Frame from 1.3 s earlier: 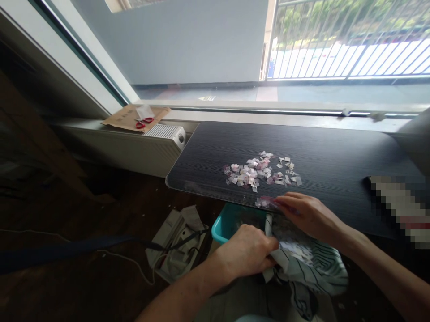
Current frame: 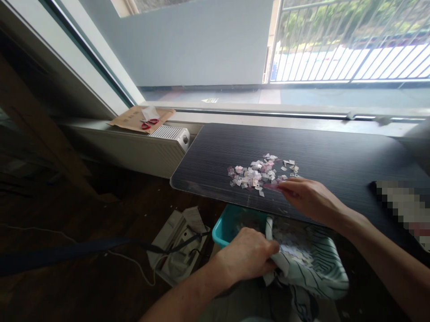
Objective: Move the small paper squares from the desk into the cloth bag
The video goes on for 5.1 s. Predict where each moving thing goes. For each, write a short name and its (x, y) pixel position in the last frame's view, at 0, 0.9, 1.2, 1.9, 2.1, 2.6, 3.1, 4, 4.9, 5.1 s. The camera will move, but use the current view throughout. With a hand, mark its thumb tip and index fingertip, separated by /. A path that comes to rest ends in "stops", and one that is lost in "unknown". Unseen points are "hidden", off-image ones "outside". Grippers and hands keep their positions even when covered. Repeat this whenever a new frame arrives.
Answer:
pink plastic protractor: (275, 186) (275, 189) (269, 200) (287, 189) (298, 191) (305, 197) (309, 196) (282, 192) (277, 208) (280, 198)
striped cloth bag: (307, 259) (305, 258) (306, 258) (289, 255) (292, 255) (293, 256) (297, 259) (313, 264) (315, 267) (315, 268)
teal plastic tub: (239, 227) (238, 228) (238, 227) (229, 228) (230, 228) (231, 227) (234, 228) (244, 228) stops
left hand: (276, 267)/(270, 258) (276, 265)/(269, 257) (276, 265)/(269, 257) (260, 262)/(255, 261) (262, 262)/(256, 261) (263, 262)/(258, 261) (264, 263)/(260, 261) (279, 271)/(274, 261) stops
right hand: (281, 190)/(274, 191) (284, 195)/(274, 195) (277, 206)/(269, 207) (298, 190)/(289, 189) (306, 196)/(298, 195) (311, 199)/(304, 200) (315, 200)/(308, 201) (290, 195)/(283, 197) (288, 213)/(282, 219) (288, 205)/(282, 207)

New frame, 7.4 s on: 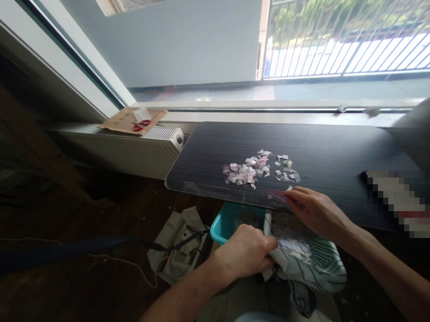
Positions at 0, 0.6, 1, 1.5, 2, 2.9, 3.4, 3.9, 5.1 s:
pink plastic protractor: (281, 196) (307, 196) (301, 205) (321, 184) (329, 187) (329, 187) (329, 187) (323, 183) (306, 183)
striped cloth bag: (304, 254) (314, 258) (317, 258) (317, 259) (318, 259) (318, 262) (316, 258) stops
teal plastic tub: (237, 224) (245, 225) (247, 224) (247, 225) (247, 225) (247, 228) (246, 225) stops
left hand: (274, 260)/(268, 252) (278, 264)/(275, 258) (280, 265)/(278, 258) (281, 264)/(278, 259) (280, 265)/(278, 259) (280, 269)/(278, 262) (280, 263)/(277, 257) stops
right hand: (286, 204)/(278, 204) (317, 198)/(311, 201) (312, 205)/(305, 209) (326, 189)/(321, 180) (295, 194)/(294, 197) (300, 194)/(300, 199) (325, 221)/(323, 227) (325, 189)/(326, 180) (313, 185)/(301, 181)

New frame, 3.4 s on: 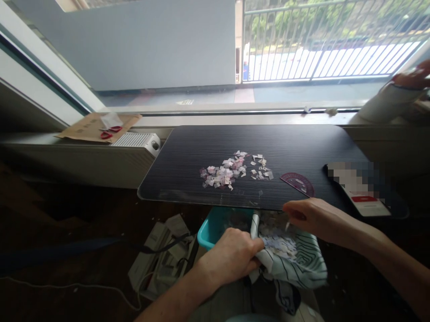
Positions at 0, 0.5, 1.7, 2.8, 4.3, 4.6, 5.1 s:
pink plastic protractor: (298, 183) (294, 178) (277, 181) (272, 182) (255, 197) (253, 204) (243, 206)
left hand: (257, 261)/(255, 255) (257, 261)/(253, 256) (256, 259)/(254, 254) (257, 259)/(255, 253) (267, 260)/(261, 251) (266, 259)/(260, 251) (263, 258)/(257, 251)
right hand: (295, 214)/(293, 220) (296, 184)/(297, 175) (283, 182)/(274, 179) (280, 185)/(271, 181) (263, 194)/(254, 192) (263, 204)/(253, 201) (254, 203)/(244, 201)

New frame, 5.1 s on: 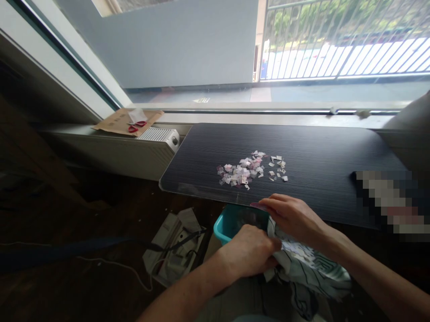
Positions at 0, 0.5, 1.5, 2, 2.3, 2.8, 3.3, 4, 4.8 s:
pink plastic protractor: (261, 207) (280, 196) (293, 166) (304, 174) (289, 173) (281, 175) (288, 185) (290, 184) (283, 183)
striped cloth bag: (309, 261) (311, 260) (285, 247) (287, 247) (289, 248) (290, 247) (293, 249) (297, 254) (302, 256)
teal plastic tub: (241, 224) (242, 226) (226, 223) (229, 222) (230, 222) (230, 222) (231, 224) (233, 226) (237, 226)
left hand: (279, 262)/(272, 254) (279, 264)/(272, 256) (254, 257)/(251, 255) (255, 256)/(254, 253) (256, 255)/(255, 253) (262, 253)/(256, 250) (261, 256)/(257, 251) (264, 259)/(260, 255) (267, 263)/(265, 256)
right hand: (272, 205)/(261, 202) (284, 204)/(272, 199) (298, 166)/(288, 164) (309, 172)/(298, 170) (295, 172)/(283, 171) (288, 176)/(278, 176) (294, 182)/(284, 182) (299, 183)/(291, 186) (293, 182)/(284, 184)

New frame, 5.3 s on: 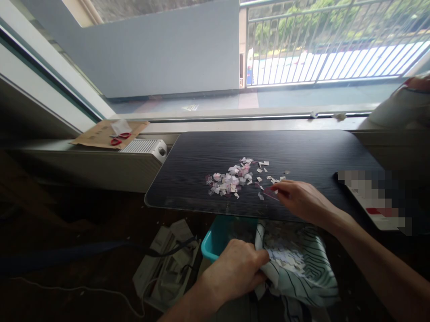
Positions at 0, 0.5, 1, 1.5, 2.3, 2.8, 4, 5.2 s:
pink plastic protractor: (271, 191) (274, 193) (281, 194) (287, 198) (277, 191) (258, 205) (288, 176) (274, 184)
striped cloth bag: (296, 263) (295, 262) (298, 263) (299, 263) (300, 262) (305, 267) (286, 260) (292, 260)
left hand: (262, 275)/(260, 268) (262, 274)/(260, 268) (265, 275)/(262, 268) (265, 276)/(262, 268) (268, 275)/(264, 267) (273, 274)/(267, 266) (253, 270)/(252, 269) (261, 269)/(257, 265)
right hand: (278, 190)/(271, 191) (281, 193)/(273, 193) (287, 192)/(279, 191) (292, 198)/(285, 199) (283, 195)/(276, 194) (267, 202)/(259, 201) (295, 173)/(287, 172) (280, 188)/(270, 188)

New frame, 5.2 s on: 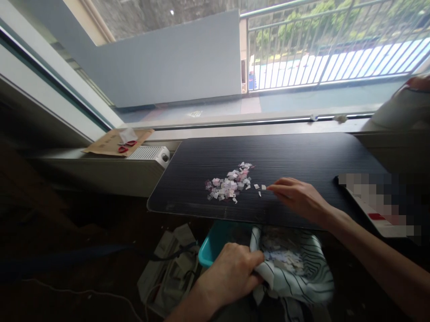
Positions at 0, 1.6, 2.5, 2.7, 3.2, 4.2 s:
pink plastic protractor: (272, 189) (275, 194) (283, 195) (276, 201) (288, 199) (271, 214)
striped cloth bag: (291, 267) (269, 255) (305, 283) (318, 283) (324, 282) (328, 289)
teal plastic tub: (226, 243) (215, 242) (236, 247) (246, 246) (250, 246) (252, 248)
pile of small paper squares: (232, 182) (233, 190) (239, 191) stops
left hand: (260, 277)/(255, 272) (247, 279)/(241, 269) (270, 292)/(267, 285) (282, 297)/(278, 287) (291, 294)/(285, 285) (294, 297)/(285, 286)
right hand: (278, 193)/(268, 193) (281, 199)/(269, 194) (291, 201)/(277, 192) (288, 205)/(275, 201) (300, 204)/(286, 199) (283, 217)/(270, 213)

